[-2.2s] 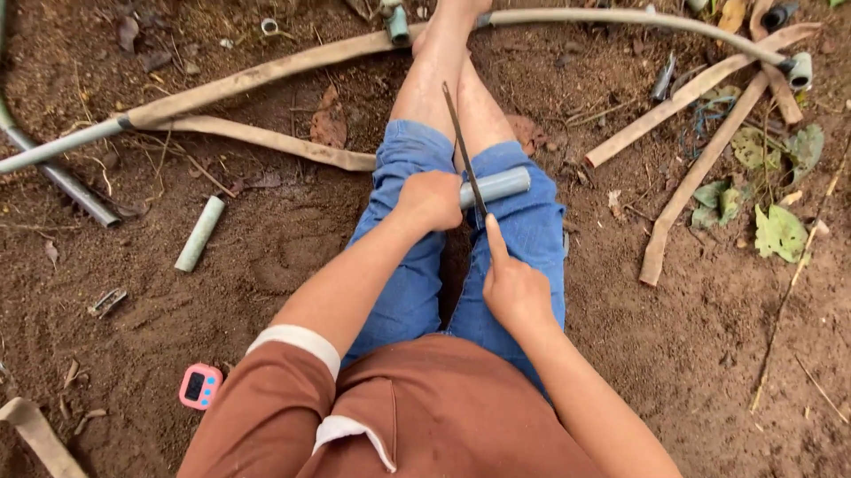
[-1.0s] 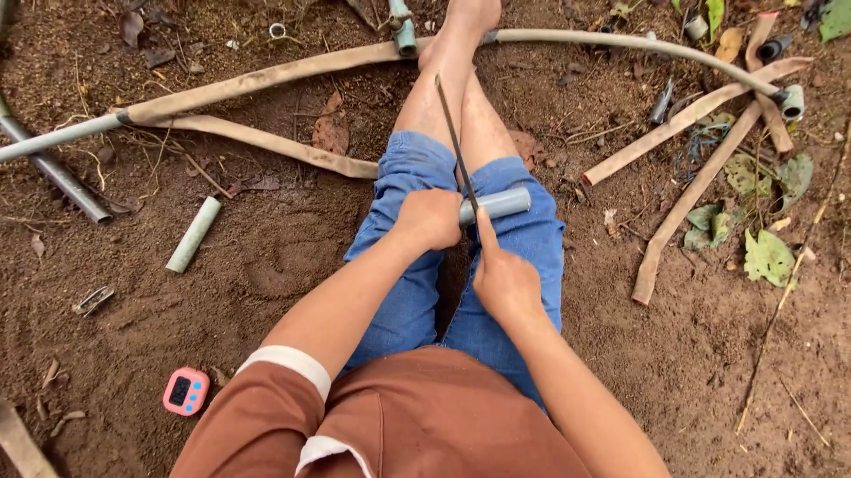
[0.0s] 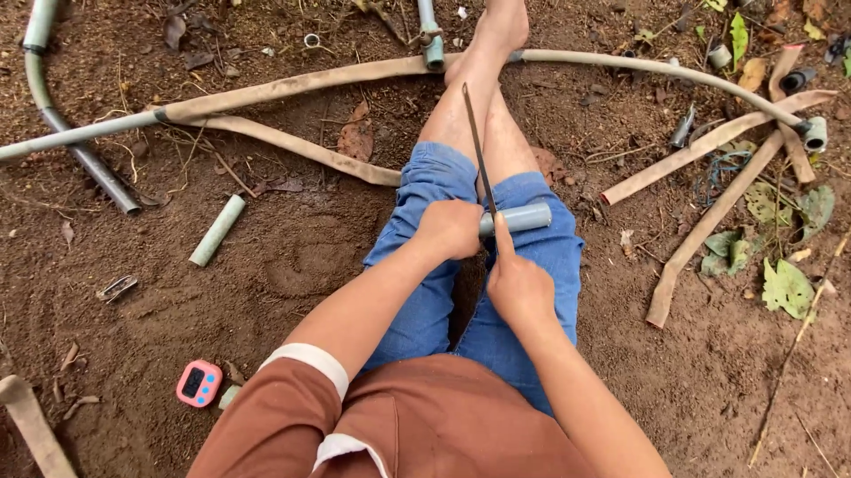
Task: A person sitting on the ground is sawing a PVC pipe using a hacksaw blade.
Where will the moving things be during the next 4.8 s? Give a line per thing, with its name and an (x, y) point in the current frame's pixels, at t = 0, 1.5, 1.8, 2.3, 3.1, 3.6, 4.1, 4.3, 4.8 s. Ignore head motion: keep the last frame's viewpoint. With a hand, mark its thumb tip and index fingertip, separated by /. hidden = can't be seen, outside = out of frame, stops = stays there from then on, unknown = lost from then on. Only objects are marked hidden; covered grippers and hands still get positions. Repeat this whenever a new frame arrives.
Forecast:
black hacksaw blade: (481, 159) (482, 160) (486, 192) (485, 188) (486, 181) (489, 184) (485, 168) (485, 168) (486, 190)
right hand: (504, 263)/(504, 215) (501, 262)/(502, 213) (511, 295)/(510, 250) (504, 289)/(508, 240) (501, 284)/(506, 235) (500, 286)/(507, 238) (494, 271)/(500, 222) (497, 267)/(501, 218) (496, 284)/(506, 266)

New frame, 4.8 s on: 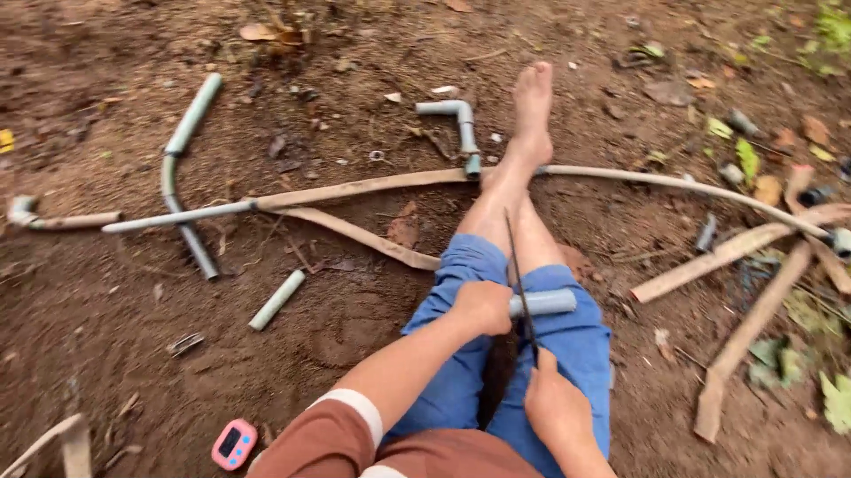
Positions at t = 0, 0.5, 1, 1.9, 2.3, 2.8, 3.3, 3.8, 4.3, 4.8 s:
black hacksaw blade: (521, 287) (529, 284) (540, 300) (518, 259) (519, 275) (527, 302) (527, 299) (524, 296) (526, 303) (523, 312)
short blue-grey PVC pipe: (533, 304) (537, 296) (540, 300) (537, 313) (538, 315) (536, 312) (541, 320) (538, 320) (534, 312) (530, 313)
right hand: (532, 376)/(542, 360) (546, 365)/(556, 363) (555, 381)/(560, 373) (534, 345)/(538, 346) (542, 360)/(546, 363) (546, 392)/(550, 393) (544, 379)/(556, 380) (536, 372)/(549, 372) (539, 386)/(549, 388) (536, 398)/(547, 398)

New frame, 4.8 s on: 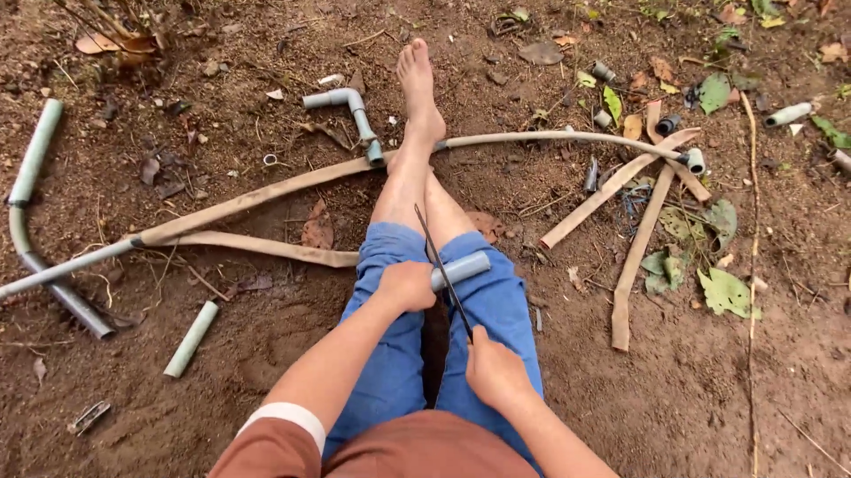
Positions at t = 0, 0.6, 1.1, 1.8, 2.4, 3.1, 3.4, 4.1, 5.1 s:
black hacksaw blade: (444, 274) (434, 242) (431, 240) (442, 262) (444, 270) (457, 258) (459, 274) (452, 270) (453, 257)
short blue-grey PVC pipe: (451, 274) (454, 275) (454, 280) (454, 275) (449, 266) (471, 272) stops
left hand: (425, 293)/(424, 289) (426, 294)/(425, 285) (428, 300)/(426, 285) (427, 295)/(422, 289) (418, 288)/(418, 282) (438, 288)/(441, 278) stops
right hand: (470, 349)/(480, 346) (454, 312)/(462, 308) (453, 306)/(460, 294) (462, 333)/(472, 329) (469, 345)/(472, 337) (479, 330)/(479, 345) (486, 316)/(468, 323) (479, 327)/(471, 323) (492, 331)/(491, 313)

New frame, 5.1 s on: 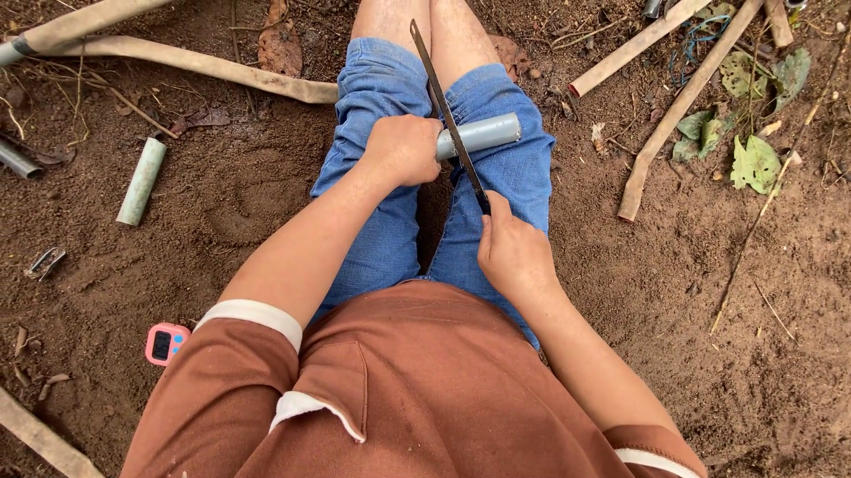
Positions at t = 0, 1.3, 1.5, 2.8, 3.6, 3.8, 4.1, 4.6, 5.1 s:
black hacksaw blade: (451, 122) (436, 91) (438, 99) (444, 113) (438, 118) (432, 110) (437, 104) (433, 99) (430, 93)
left hand: (431, 166)/(429, 144) (429, 166)/(427, 149) (430, 171)/(427, 154) (423, 157)/(419, 149) (422, 167)/(420, 147) (424, 166)/(422, 148) (423, 160)/(420, 150) (419, 161)/(417, 153) (416, 159)/(416, 152)
right hand: (491, 220)/(491, 198) (472, 194)/(475, 190) (468, 198)/(472, 190) (469, 202)/(480, 197) (466, 206)/(469, 196) (466, 194)/(469, 190) (458, 200)/(467, 189) (461, 198)/(468, 188) (456, 189)/(465, 178)

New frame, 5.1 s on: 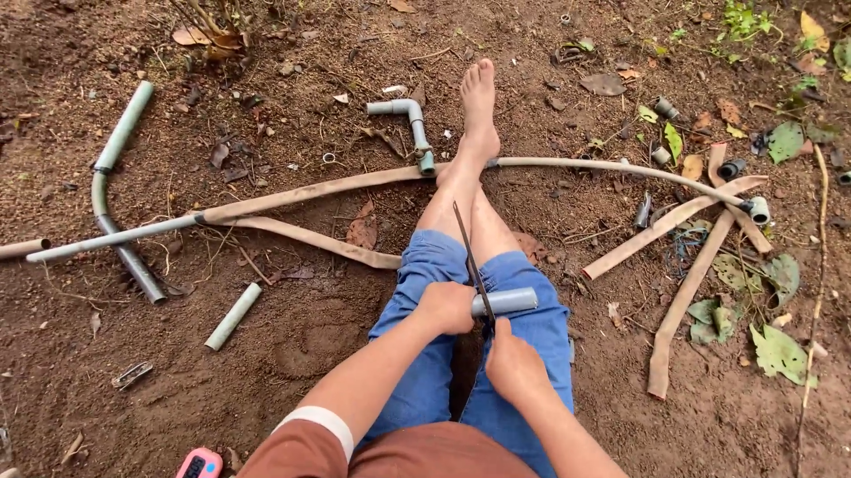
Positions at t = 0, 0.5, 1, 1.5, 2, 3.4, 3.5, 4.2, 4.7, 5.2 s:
black hacksaw blade: (476, 270) (477, 268) (476, 264) (475, 263) (474, 263) (483, 290) (484, 289) (485, 297) (478, 290) (483, 297)
right hand: (496, 345)/(503, 337) (497, 344)/(504, 335) (494, 337)/(501, 327) (495, 333)/(502, 326) (497, 335)/(504, 326) (508, 377)/(514, 369) (507, 376)/(512, 366) (504, 386)/(510, 374) (498, 379)/(504, 366) (502, 377)/(509, 369)

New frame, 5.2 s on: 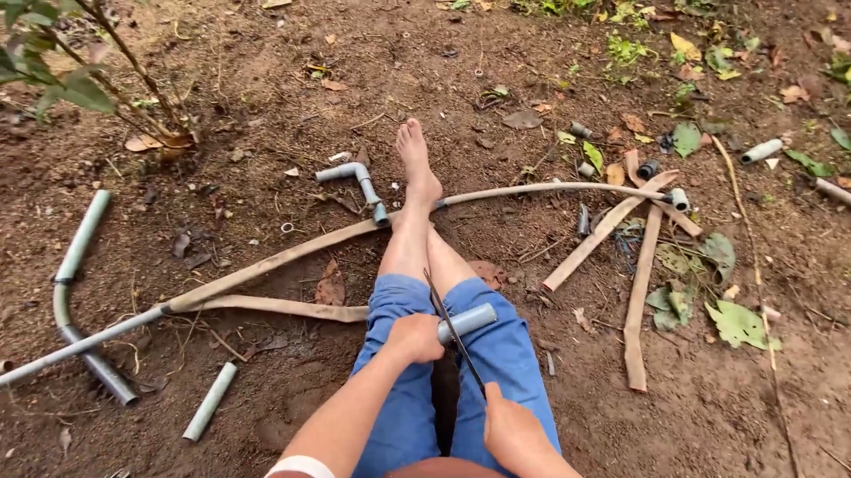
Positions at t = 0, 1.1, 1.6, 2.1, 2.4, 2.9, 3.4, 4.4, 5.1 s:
black hacksaw blade: (456, 336) (462, 346) (444, 314) (442, 311) (457, 336) (453, 335) (442, 330) (463, 336) (436, 312)
short blue-grey PVC pipe: (459, 325) (461, 332) (462, 338) (462, 337) (462, 333) (459, 335) (450, 331) (465, 341) (459, 342)
left hand: (434, 347)/(434, 340) (435, 353)/(435, 345) (436, 360)/(436, 352) (435, 360)/(434, 354) (435, 353)/(435, 347) (431, 356)/(432, 351) (424, 353)/(425, 347) (435, 363)/(432, 358) (431, 362)/(433, 355)
right hand: (489, 411)/(494, 402) (498, 425)/(502, 410) (471, 382)/(476, 368) (467, 378)/(473, 368) (489, 414)/(495, 401) (484, 408)/(490, 396) (478, 403)/(484, 391) (495, 412)/(501, 399) (465, 380)/(469, 373)

